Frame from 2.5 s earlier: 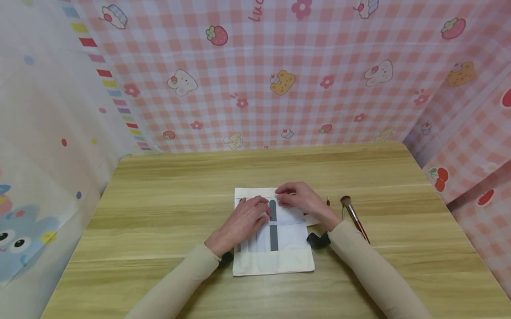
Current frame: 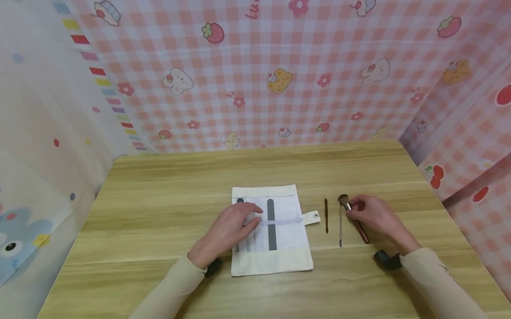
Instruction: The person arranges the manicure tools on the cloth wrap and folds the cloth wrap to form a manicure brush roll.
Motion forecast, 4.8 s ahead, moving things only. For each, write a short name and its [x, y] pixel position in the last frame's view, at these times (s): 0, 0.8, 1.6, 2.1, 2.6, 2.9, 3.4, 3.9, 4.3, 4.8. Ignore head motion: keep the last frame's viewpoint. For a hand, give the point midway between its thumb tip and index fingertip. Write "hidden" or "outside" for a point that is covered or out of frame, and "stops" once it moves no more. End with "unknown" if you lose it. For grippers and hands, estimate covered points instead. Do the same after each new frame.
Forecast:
red-handled dust brush: [354, 218] [347, 199] [305, 188] [287, 189] [283, 194] [282, 196] stops
left hand: [260, 215] [273, 226] [274, 225] [272, 225] [275, 222] [274, 222] [274, 220] stops
right hand: [342, 207] [339, 185] [303, 176] [286, 177] [282, 181] [281, 183] [279, 186] stops

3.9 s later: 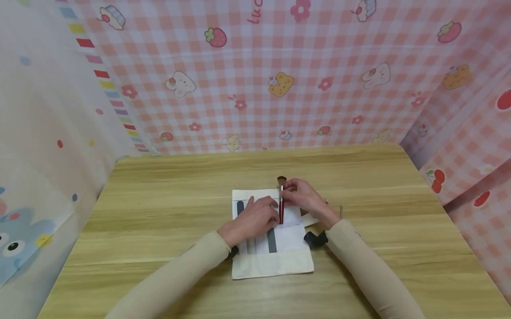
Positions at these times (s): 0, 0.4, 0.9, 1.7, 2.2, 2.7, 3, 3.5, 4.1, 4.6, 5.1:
red-handled dust brush: [282, 200] [282, 201] [283, 203] [280, 209] [280, 210] [281, 215] [281, 223] stops
left hand: [275, 221] [275, 222] [276, 220] [275, 225] [273, 234] [272, 234] [272, 234] [273, 234] [273, 233] [275, 232] [279, 234]
right hand: [279, 190] [280, 190] [280, 192] [280, 192] [272, 188] [275, 192] [275, 197] [276, 197] [277, 195] [295, 186] [322, 190]

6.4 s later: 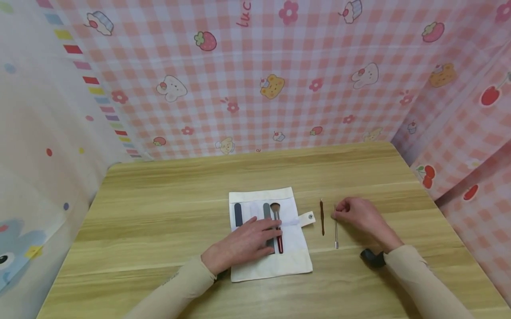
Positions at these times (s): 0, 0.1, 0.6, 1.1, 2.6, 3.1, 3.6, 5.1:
silver metal cuticle pusher: [336, 227] [337, 227] [343, 217] [350, 218] [317, 196] [304, 194] [292, 193] [284, 202]
right hand: [330, 212] [331, 213] [334, 213] [335, 205] [312, 177] [299, 175] [289, 176] [280, 186]

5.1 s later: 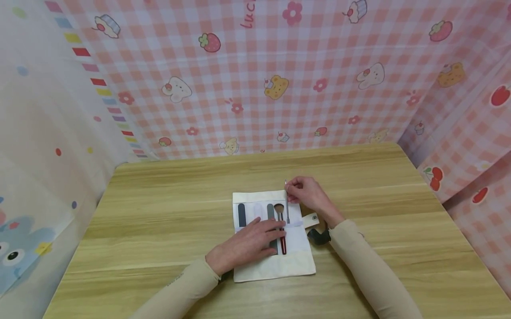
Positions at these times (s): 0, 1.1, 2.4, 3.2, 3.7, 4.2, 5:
silver metal cuticle pusher: [287, 203] [288, 216] [290, 228] [287, 223] stops
thin dark red manicure stick: [327, 226] [327, 226] [327, 226] [327, 226] [327, 219] [332, 217] [328, 206]
right hand: [283, 187] [283, 198] [286, 208] [317, 195] [323, 203] [322, 207] [316, 192]

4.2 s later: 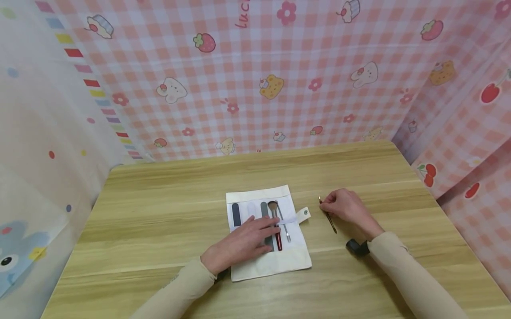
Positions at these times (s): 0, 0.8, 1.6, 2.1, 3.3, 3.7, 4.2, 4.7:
thin dark red manicure stick: [328, 215] [324, 204] [306, 193] [299, 193] [289, 195] [287, 196] [287, 198] [289, 202]
right hand: [319, 205] [312, 191] [298, 184] [291, 181] [285, 179] [283, 181] [283, 182] [284, 188]

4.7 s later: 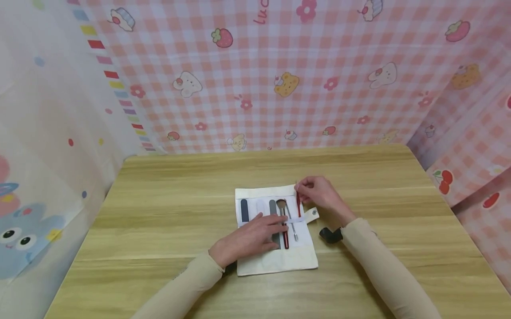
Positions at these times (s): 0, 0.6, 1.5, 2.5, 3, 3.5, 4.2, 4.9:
silver metal cuticle pusher: [291, 222] [291, 222] [291, 222] [291, 222] [291, 222] [291, 222] [291, 221] [284, 210]
thin dark red manicure stick: [299, 201] [299, 211] [301, 221] [300, 217] [300, 217] [300, 217] [298, 217] [287, 202]
left hand: [281, 234] [282, 234] [282, 234] [278, 226] [255, 192] [244, 185] [239, 189] [226, 207]
right hand: [294, 187] [295, 195] [295, 204] [303, 201] [312, 210] [312, 232] [307, 238] [308, 214]

